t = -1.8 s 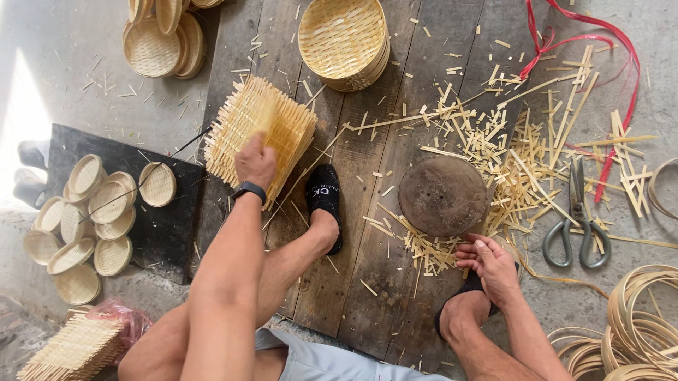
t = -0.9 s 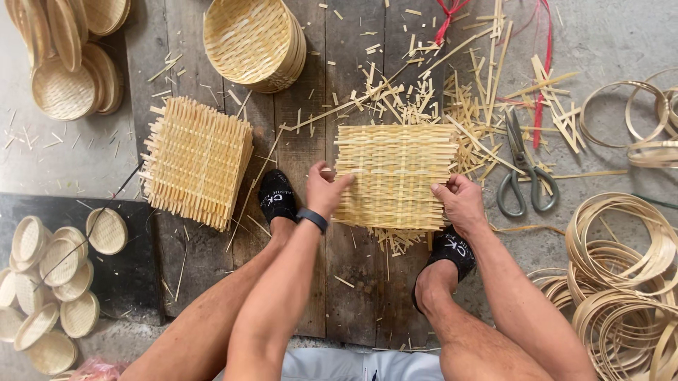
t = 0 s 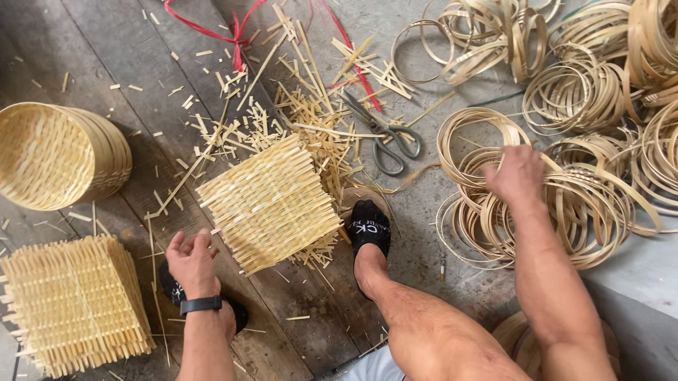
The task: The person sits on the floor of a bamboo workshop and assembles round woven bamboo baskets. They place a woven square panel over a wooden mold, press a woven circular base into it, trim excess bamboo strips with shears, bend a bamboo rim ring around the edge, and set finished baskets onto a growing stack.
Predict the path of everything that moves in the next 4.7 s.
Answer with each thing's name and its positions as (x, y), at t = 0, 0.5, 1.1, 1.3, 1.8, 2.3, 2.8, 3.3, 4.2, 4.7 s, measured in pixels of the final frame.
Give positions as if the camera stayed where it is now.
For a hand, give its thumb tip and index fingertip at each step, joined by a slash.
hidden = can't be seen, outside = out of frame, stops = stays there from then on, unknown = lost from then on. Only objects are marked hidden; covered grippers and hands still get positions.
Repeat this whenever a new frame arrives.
bamboo rim ring: (483, 148) (476, 143) (428, 91) (373, 131) (360, 180) (308, 187) (277, 178) (278, 185) stops
left hand: (205, 233)/(182, 233) (196, 231)/(173, 229) (335, 197)/(310, 169) (358, 215)/(367, 197) (285, 216)/(256, 184) (200, 187)/(230, 197) (227, 189)/(222, 183) (237, 205)/(230, 201) (237, 202)/(232, 200) (240, 207)/(235, 204)
right hand: (486, 166)/(508, 151) (516, 150)/(522, 146) (496, 94)/(493, 88) (446, 124)/(440, 116) (422, 92)/(420, 135) (367, 130)/(362, 154) (313, 154)/(316, 147) (310, 165)/(312, 157) stops

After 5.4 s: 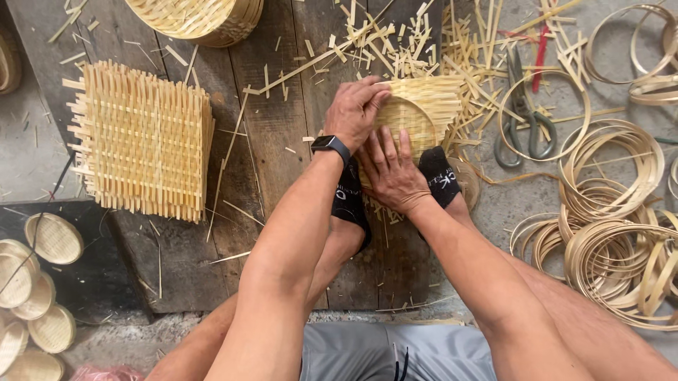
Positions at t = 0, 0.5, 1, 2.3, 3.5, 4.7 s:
woven bamboo panel: (405, 129) (389, 138) (396, 141) (404, 151) (403, 150) (401, 157)
bamboo rim ring: (394, 138) (388, 141) (390, 140) (386, 150) (393, 148) (390, 154)
metal shears: (521, 110) (521, 110) (521, 110) (509, 109) (460, 138) (462, 127)
left hand: (384, 98)/(383, 90) (383, 92)/(381, 94) (387, 97)/(376, 85) (404, 173)/(390, 123) (403, 179)/(404, 119) (406, 179)/(399, 122)
right hand: (359, 179)/(357, 140) (395, 97)/(394, 91) (436, 77)/(423, 79) (494, 140)/(526, 121) (479, 146)/(490, 143) (466, 146)/(495, 130)

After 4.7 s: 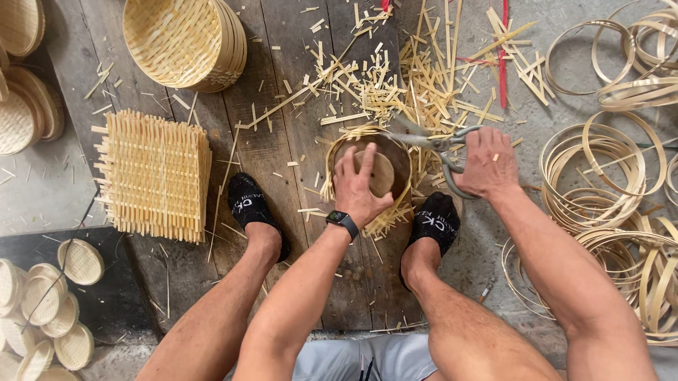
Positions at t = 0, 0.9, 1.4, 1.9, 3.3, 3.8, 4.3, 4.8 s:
metal shears: (440, 146) (431, 150) (428, 150) (427, 150) (420, 152) stops
left hand: (389, 198)/(375, 144) (376, 208)/(389, 158) (386, 198)/(377, 147) (367, 208)/(393, 165) (394, 198)/(391, 150) (380, 211)/(402, 170) (389, 210)/(397, 163) (381, 216)/(400, 175)
right hand: (448, 163)/(473, 147) (457, 157)/(467, 149) (440, 164)/(461, 149) (438, 162)/(459, 153) stops

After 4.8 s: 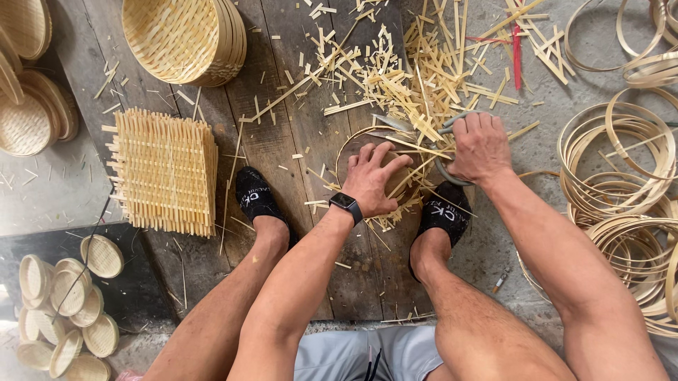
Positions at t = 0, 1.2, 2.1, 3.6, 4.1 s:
woven bamboo panel: (378, 167) (377, 165) (379, 172) (381, 165) (382, 145)
round wooden mold: (378, 168) (378, 167) (378, 173) (383, 162) (399, 157)
bamboo rim ring: (378, 167) (377, 165) (379, 172) (381, 165) (384, 147)
metal shears: (429, 139) (501, 115) (501, 108) stops
left hand: (389, 206)/(409, 162) (375, 139)/(352, 125) (374, 117)/(371, 115) (357, 186)/(359, 185) (367, 167)/(367, 146)
right hand: (454, 149)/(465, 136) (494, 144)/(517, 124) (416, 161)/(426, 150) (424, 169)/(433, 164) (391, 174)/(412, 146)

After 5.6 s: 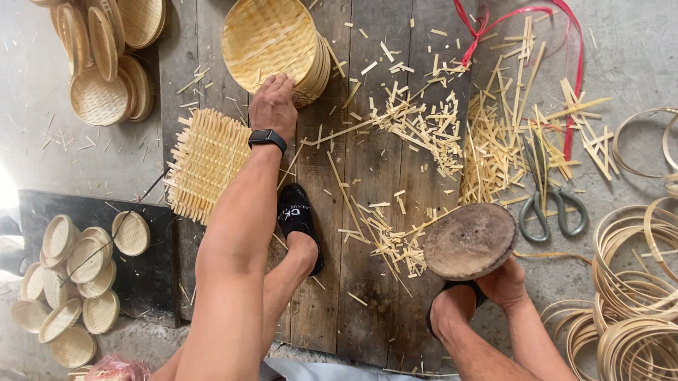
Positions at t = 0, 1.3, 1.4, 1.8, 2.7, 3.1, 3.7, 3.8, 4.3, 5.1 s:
round wooden mold: (469, 241) (417, 196) (411, 198) (412, 195) (412, 195) (412, 195) hidden hidden hidden hidden
woven bamboo panel: (207, 164) (207, 164) (207, 164) (217, 164) (214, 163) (198, 158) (398, 166) (417, 210) (417, 208) (418, 218)
bamboo rim ring: (665, 241) (665, 241) (665, 241) (665, 241) (665, 241) (665, 241) (665, 241) (665, 241) (665, 241) outside
left hand: (284, 86)/(292, 77) (381, 181)/(382, 170) (354, 176)/(349, 163) (257, 182)/(238, 176) (240, 189)/(225, 176) (181, 171)/(183, 166) (369, 217)/(383, 207) (388, 248)/(409, 236) (370, 202)/(362, 192) (380, 204)/(365, 185)
right hand: (506, 251)/(479, 233) (465, 206)/(443, 201) (451, 214)/(440, 206) (462, 225)/(452, 220) (471, 227)/(461, 220) (471, 223)/(462, 217) (501, 213)/(470, 212) (472, 214)/(462, 208) (450, 218)/(454, 217) (657, 275)/(662, 274)

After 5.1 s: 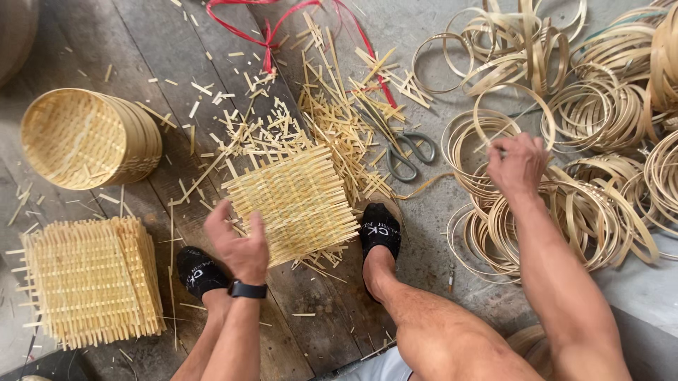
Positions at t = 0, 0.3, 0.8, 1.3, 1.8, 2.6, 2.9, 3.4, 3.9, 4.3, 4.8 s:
bamboo rim ring: (514, 122) (369, 199) outside outside outside (181, 328) (188, 291) (270, 209) (275, 209) (280, 208) (279, 203)
left hand: (258, 212)/(233, 203) (372, 201)/(373, 178) (292, 211)/(332, 207) (255, 196)/(290, 257) (177, 197)/(207, 207) (180, 187)/(198, 218) (184, 185)/(204, 210) (257, 203)/(255, 202) (257, 206)/(252, 203) (257, 202)/(251, 198) (261, 198)/(256, 196)
right hand: (486, 152)/(489, 149) (401, 196)/(403, 186) (331, 254)/(316, 243) (307, 255)/(296, 256) (356, 140)/(329, 144) (351, 146)/(340, 179) (344, 151)/(336, 181) (333, 172)/(336, 166) (331, 177)/(333, 171) (329, 173)/(332, 167) (329, 167)/(334, 160)

